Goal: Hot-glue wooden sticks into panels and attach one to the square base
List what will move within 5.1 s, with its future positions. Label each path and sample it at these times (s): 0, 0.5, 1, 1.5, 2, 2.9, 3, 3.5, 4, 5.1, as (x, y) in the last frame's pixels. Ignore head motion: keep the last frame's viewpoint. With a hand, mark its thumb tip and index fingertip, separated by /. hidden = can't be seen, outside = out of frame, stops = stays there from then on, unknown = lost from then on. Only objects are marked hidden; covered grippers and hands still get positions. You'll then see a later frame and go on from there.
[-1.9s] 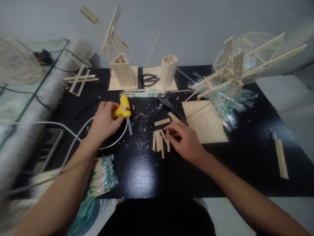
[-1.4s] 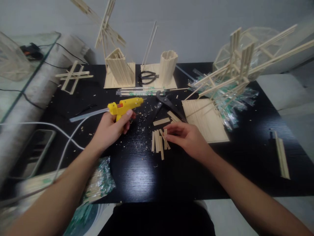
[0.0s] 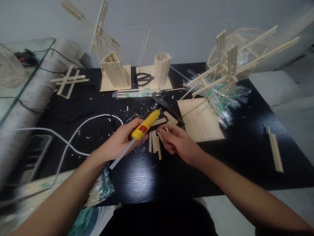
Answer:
yellow hot glue gun: (146, 125) (151, 128) (155, 132) (146, 120) (138, 116) (144, 116) (144, 115) (142, 117) (137, 116) (132, 120)
short wooden stick: (165, 130) (172, 124) (174, 124) (173, 122) (172, 121) (161, 128) (160, 131) (157, 134) (156, 127) (167, 119)
left hand: (148, 137)/(147, 131) (152, 140)/(152, 135) (146, 140)/(154, 132) (144, 133)/(146, 124) (144, 124)/(141, 121) (157, 125)/(153, 124) (157, 124)/(154, 127) (160, 133)/(151, 129) (156, 130)/(148, 125) (135, 115)/(138, 135)
right hand: (158, 130)/(161, 133) (164, 124)/(165, 129) (164, 125)/(166, 129) (166, 125)/(172, 130) (165, 122)/(164, 124) (163, 129)/(157, 129) (163, 131)/(156, 130) (162, 135)/(155, 127) (151, 146)/(160, 119) (167, 133)/(171, 110)

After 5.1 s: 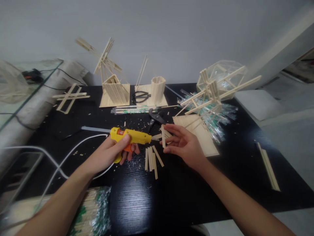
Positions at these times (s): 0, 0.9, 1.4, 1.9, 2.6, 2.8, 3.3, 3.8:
yellow hot glue gun: (130, 138) (133, 142) (133, 141) (131, 140) (130, 136) (129, 135) (128, 134) (127, 131)
short wooden stick: (163, 136) (163, 139) (163, 139) (163, 141) (161, 143) (161, 145) stops
left hand: (133, 133)/(135, 152) (135, 142)/(135, 157) (135, 141)/(134, 156) (134, 139)/(131, 155) (132, 135)/(127, 154) (131, 133)/(125, 153) (131, 131)/(125, 150) (131, 130)/(129, 148)
right hand: (163, 150)/(167, 127) (163, 154)/(166, 128) (164, 156)/(166, 128) (163, 158)/(165, 129) (162, 162)/(164, 130) (162, 164)/(163, 132) (160, 166)/(161, 133) (160, 167)/(162, 131)

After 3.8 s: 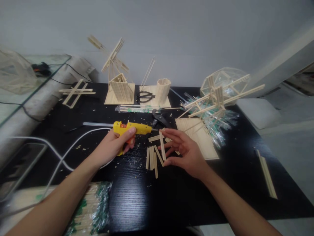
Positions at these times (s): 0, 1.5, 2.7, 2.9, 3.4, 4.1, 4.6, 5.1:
short wooden stick: (162, 146) (166, 149) (165, 154) (165, 155) (164, 156) (164, 158) stops
left hand: (136, 128)/(132, 146) (161, 176)/(158, 150) (160, 166)/(162, 143) (159, 165)/(163, 143) (160, 166)/(163, 143) (160, 167)/(164, 151) (160, 169)/(162, 155) (162, 168)/(164, 158)
right hand: (162, 166)/(166, 131) (164, 161)/(168, 140) (166, 168)/(166, 142) (166, 168)/(166, 143) (165, 170)/(164, 144) (165, 172)/(162, 153) (167, 170)/(164, 162) (166, 169)/(163, 159)

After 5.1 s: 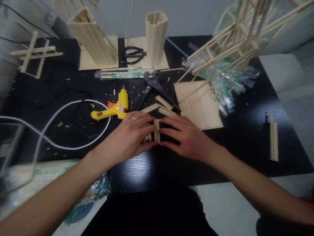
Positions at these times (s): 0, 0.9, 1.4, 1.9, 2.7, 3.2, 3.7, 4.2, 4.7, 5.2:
right hand: (161, 141)/(158, 132) (161, 141)/(159, 131) (161, 140)/(156, 132) (162, 140)/(155, 134) (162, 141)/(155, 133) (161, 141)/(155, 133) (161, 141)/(155, 133) (164, 131)/(162, 129) (158, 143)/(158, 125) (157, 144)/(157, 124)

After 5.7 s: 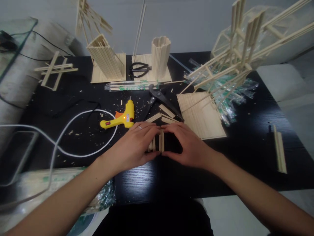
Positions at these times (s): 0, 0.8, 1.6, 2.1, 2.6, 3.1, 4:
yellow hot glue gun: (125, 116) (125, 116) (126, 115) (128, 116) (120, 103) (129, 113) (137, 118)
short wooden stick: (163, 140) (163, 141) (168, 136) (162, 141) stops
short wooden stick: hidden (154, 142) (154, 142) (154, 142) (154, 142) (151, 134) (159, 128)
left hand: (160, 151)/(163, 135) (139, 125)/(141, 127) (124, 116)/(127, 113) (120, 125)/(125, 114) (121, 116)/(118, 105) (151, 122)/(141, 122) (160, 132)/(146, 124)
right hand: (163, 153)/(161, 132) (161, 152)/(160, 134) (167, 148)/(168, 123) (164, 152)/(157, 137) (149, 153)/(144, 130) (147, 148)/(153, 121) (158, 132)/(161, 128)

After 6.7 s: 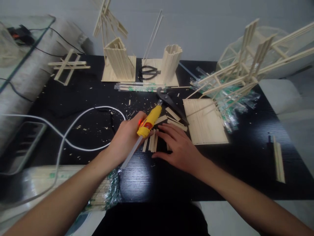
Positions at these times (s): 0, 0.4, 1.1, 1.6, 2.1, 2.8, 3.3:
yellow hot glue gun: (149, 122) (153, 125) (152, 124) (151, 124) (151, 124) (154, 126) (150, 120)
right hand: (151, 155)/(155, 133) (153, 153)/(155, 134) (154, 152)/(154, 136) (154, 153)/(155, 135) (154, 153)/(155, 138) (158, 152)/(154, 139) (157, 152)/(157, 139)

